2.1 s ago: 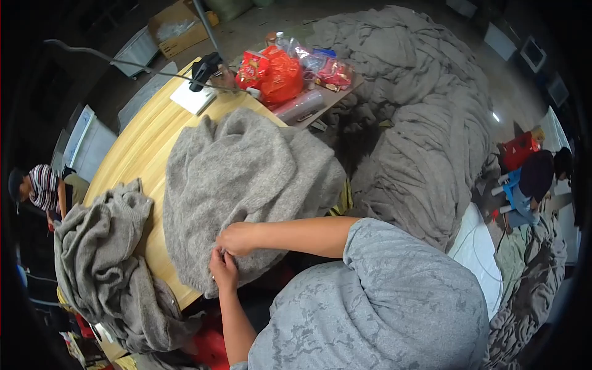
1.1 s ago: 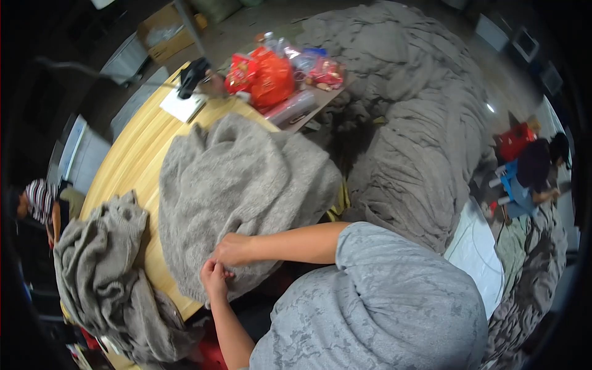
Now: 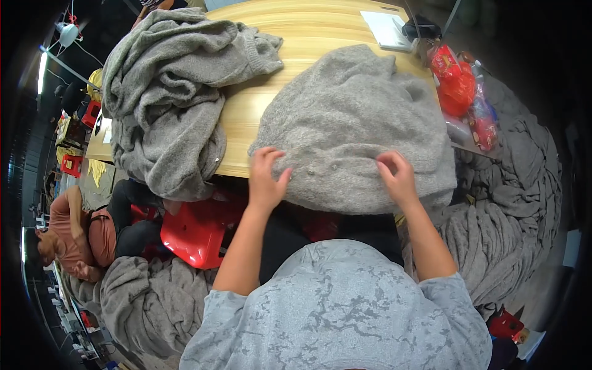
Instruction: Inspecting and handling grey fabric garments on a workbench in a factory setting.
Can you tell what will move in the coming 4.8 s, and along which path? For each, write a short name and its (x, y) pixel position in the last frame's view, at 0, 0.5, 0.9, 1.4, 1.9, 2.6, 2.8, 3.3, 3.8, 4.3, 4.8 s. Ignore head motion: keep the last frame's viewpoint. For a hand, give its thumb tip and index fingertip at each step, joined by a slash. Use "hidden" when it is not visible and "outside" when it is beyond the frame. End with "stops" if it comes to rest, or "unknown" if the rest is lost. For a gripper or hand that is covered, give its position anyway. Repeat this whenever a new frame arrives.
grey knit cardigan: (352, 129) (329, 180) (410, 143) hidden hidden hidden hidden hidden hidden hidden hidden
grey knit cardigan: hidden hidden hidden hidden (152, 70) (194, 65) (255, 94) (344, 110) (352, 114) outside outside
left hand: (288, 168)/(281, 153) (183, 332)/(190, 330) (208, 167)/(210, 164) (239, 156)/(238, 154) (180, 101)/(172, 84) (291, 127)/(298, 116) (321, 159)/(339, 138) (377, 147)/(383, 137) (349, 144)/(357, 135) outside unknown
right hand: (378, 164)/(379, 161) (286, 250)/(271, 223) (492, 98)/(492, 92) (517, 224)/(517, 226) (430, 222)/(429, 221) (466, 187)/(465, 185) (402, 163)/(401, 156) (376, 163)/(390, 145) (362, 148)/(364, 120) unknown

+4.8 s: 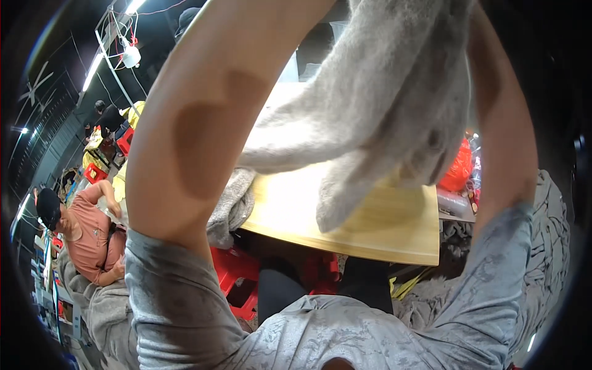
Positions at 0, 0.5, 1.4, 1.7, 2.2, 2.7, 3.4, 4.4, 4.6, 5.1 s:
grey knit cardigan: (384, 102) (344, 200) (362, 224) (367, 220) (367, 216) (366, 217) (364, 217) (360, 218) (359, 222) (368, 221)
right hand: outside (315, 214)/(311, 199) (414, 227)/(414, 205) (402, 221)/(406, 204) (396, 267)/(395, 244) (437, 220)/(434, 211) (307, 231)/(312, 231) (313, 202)/(312, 200) (377, 172)/(376, 171) (425, 175)/(429, 173)

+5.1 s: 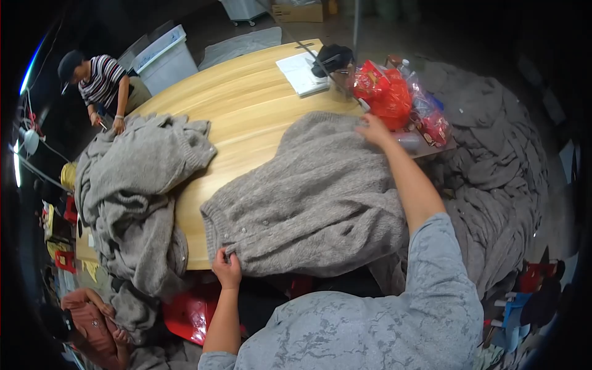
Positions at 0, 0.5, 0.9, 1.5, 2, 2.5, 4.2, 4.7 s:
grey knit cardigan: (310, 203) (318, 204) (313, 202) (301, 211) (300, 206) (300, 204) (300, 209) (302, 213)
small dark thread snips: hidden hidden hidden (420, 142) (247, 223) (233, 235) (234, 234) (358, 122)
left hand: (232, 254)/(230, 252) (227, 253)/(225, 250) (228, 254)/(224, 249) (223, 245)/(215, 239) (226, 239)/(223, 238) (227, 237)/(226, 237) (233, 239)/(233, 239) (211, 241)/(215, 240)
right hand: (358, 126)/(363, 120) (395, 133)/(397, 134) (387, 159)/(390, 154) (417, 137)/(418, 133) (247, 229)/(253, 225) (239, 239)/(245, 232) (239, 237)/(246, 231) (353, 132)/(360, 138)

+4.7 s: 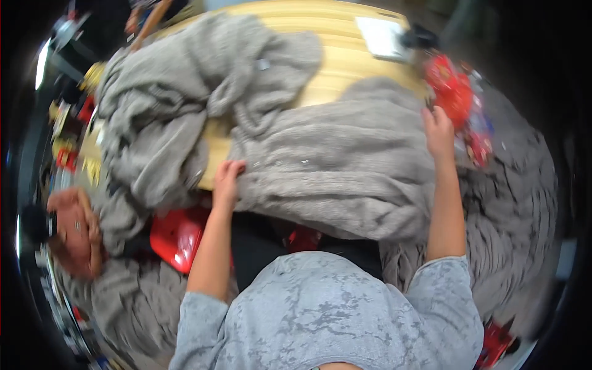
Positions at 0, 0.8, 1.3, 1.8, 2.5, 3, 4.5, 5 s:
grey knit cardigan: (342, 166) (346, 162) (344, 169) (349, 150) (325, 157) (317, 163) (336, 158) (346, 160)
left hand: (235, 164)/(239, 165) (225, 219)/(224, 214) (259, 182)/(250, 173) (269, 174)/(271, 170) (268, 162)/(262, 155) (269, 156)/(263, 152) (264, 159)/(262, 157) (259, 169)/(255, 165)
right hand: (424, 111)/(425, 120) (433, 153)/(433, 153) (455, 119)/(454, 113) (274, 154)/(272, 150) (272, 142)/(276, 145) (263, 154)/(267, 151) (265, 156)/(268, 159) (264, 170)/(266, 165)

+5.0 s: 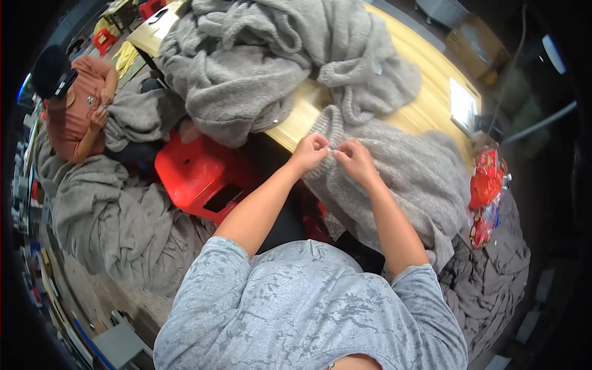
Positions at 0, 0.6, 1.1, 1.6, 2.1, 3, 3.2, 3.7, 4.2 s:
left hand: (329, 151)/(327, 145) (318, 150)/(320, 137) (341, 166)/(339, 162) (335, 165)/(333, 162) (340, 165)/(336, 165) (344, 175)/(340, 172) (344, 173)/(339, 170) (344, 177)/(346, 169) (346, 170)/(349, 164)
right hand: (338, 155)/(341, 152) (377, 195)/(382, 188) (345, 170)/(347, 170) (346, 170)/(348, 164) (348, 173)/(351, 168) (353, 177)/(356, 171) (353, 176)/(355, 170) (353, 163)/(354, 163) (353, 163)/(351, 167)

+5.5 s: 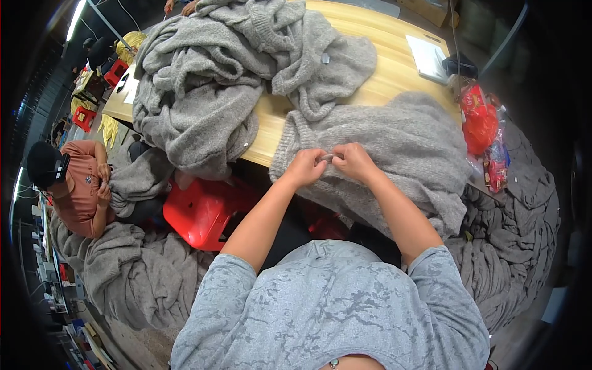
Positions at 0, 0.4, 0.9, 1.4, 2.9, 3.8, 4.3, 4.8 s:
grey knit cardigan: (381, 162) (379, 160) (379, 159) (381, 159) (393, 160) (392, 162) (398, 166) (397, 166)
left hand: (325, 164)/(325, 159) (324, 163)/(326, 159) (322, 162)/(325, 160) (322, 158)/(323, 160) (347, 163)/(346, 157) (347, 176)/(348, 171) (339, 163)/(343, 157) (336, 161)/(340, 155)
right hand: (335, 158)/(334, 155) (332, 162)/(335, 159) (335, 161)/(334, 159) (331, 157)/(331, 156) (367, 168)/(371, 163) (359, 160)/(359, 157) (339, 156)/(344, 159) (343, 169)/(343, 164)

